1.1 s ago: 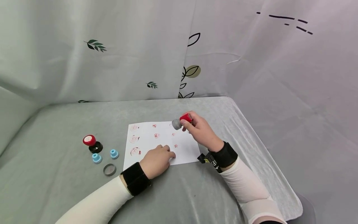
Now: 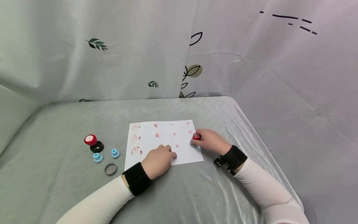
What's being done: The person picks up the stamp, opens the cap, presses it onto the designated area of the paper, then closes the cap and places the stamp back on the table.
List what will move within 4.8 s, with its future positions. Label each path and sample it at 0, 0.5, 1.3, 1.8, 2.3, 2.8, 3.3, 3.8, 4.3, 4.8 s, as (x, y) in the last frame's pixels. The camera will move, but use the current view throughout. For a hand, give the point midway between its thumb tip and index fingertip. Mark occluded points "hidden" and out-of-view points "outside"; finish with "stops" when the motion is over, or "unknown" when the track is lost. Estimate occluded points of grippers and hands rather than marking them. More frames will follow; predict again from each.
red stamp with gray base: (196, 139) (194, 140) (194, 139) (195, 133) (179, 124) (181, 123) (181, 123) (180, 124) stops
left hand: (169, 162) (169, 162) (170, 162) (170, 163) (171, 163) (172, 163) (168, 162) (138, 167) (118, 173) (108, 175)
right hand: (193, 142) (192, 143) (192, 142) (193, 136) (176, 125) (177, 123) (178, 124) (178, 125) (177, 127) (176, 129)

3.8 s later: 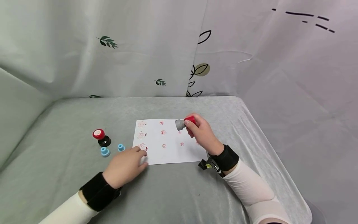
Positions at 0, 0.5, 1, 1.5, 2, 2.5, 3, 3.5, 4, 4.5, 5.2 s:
red stamp with gray base: (185, 123) (185, 124) (184, 125) (184, 125) (185, 124) (181, 128) (177, 133) (177, 133) (175, 134) (173, 137) (154, 135)
round gray stamp cap: (117, 164) (117, 164) (117, 165) (122, 161) (155, 138) (165, 137) (166, 139) (168, 138) (167, 138) (166, 142) (153, 140)
left hand: (142, 163) (123, 168) (114, 169) (120, 164) (154, 141) (164, 139) (166, 140) (166, 141) (167, 140) (167, 143) (153, 140)
right hand: (182, 123) (182, 125) (180, 126) (180, 126) (182, 125) (178, 129) (174, 134) (173, 135) (171, 137) (170, 140) (173, 128)

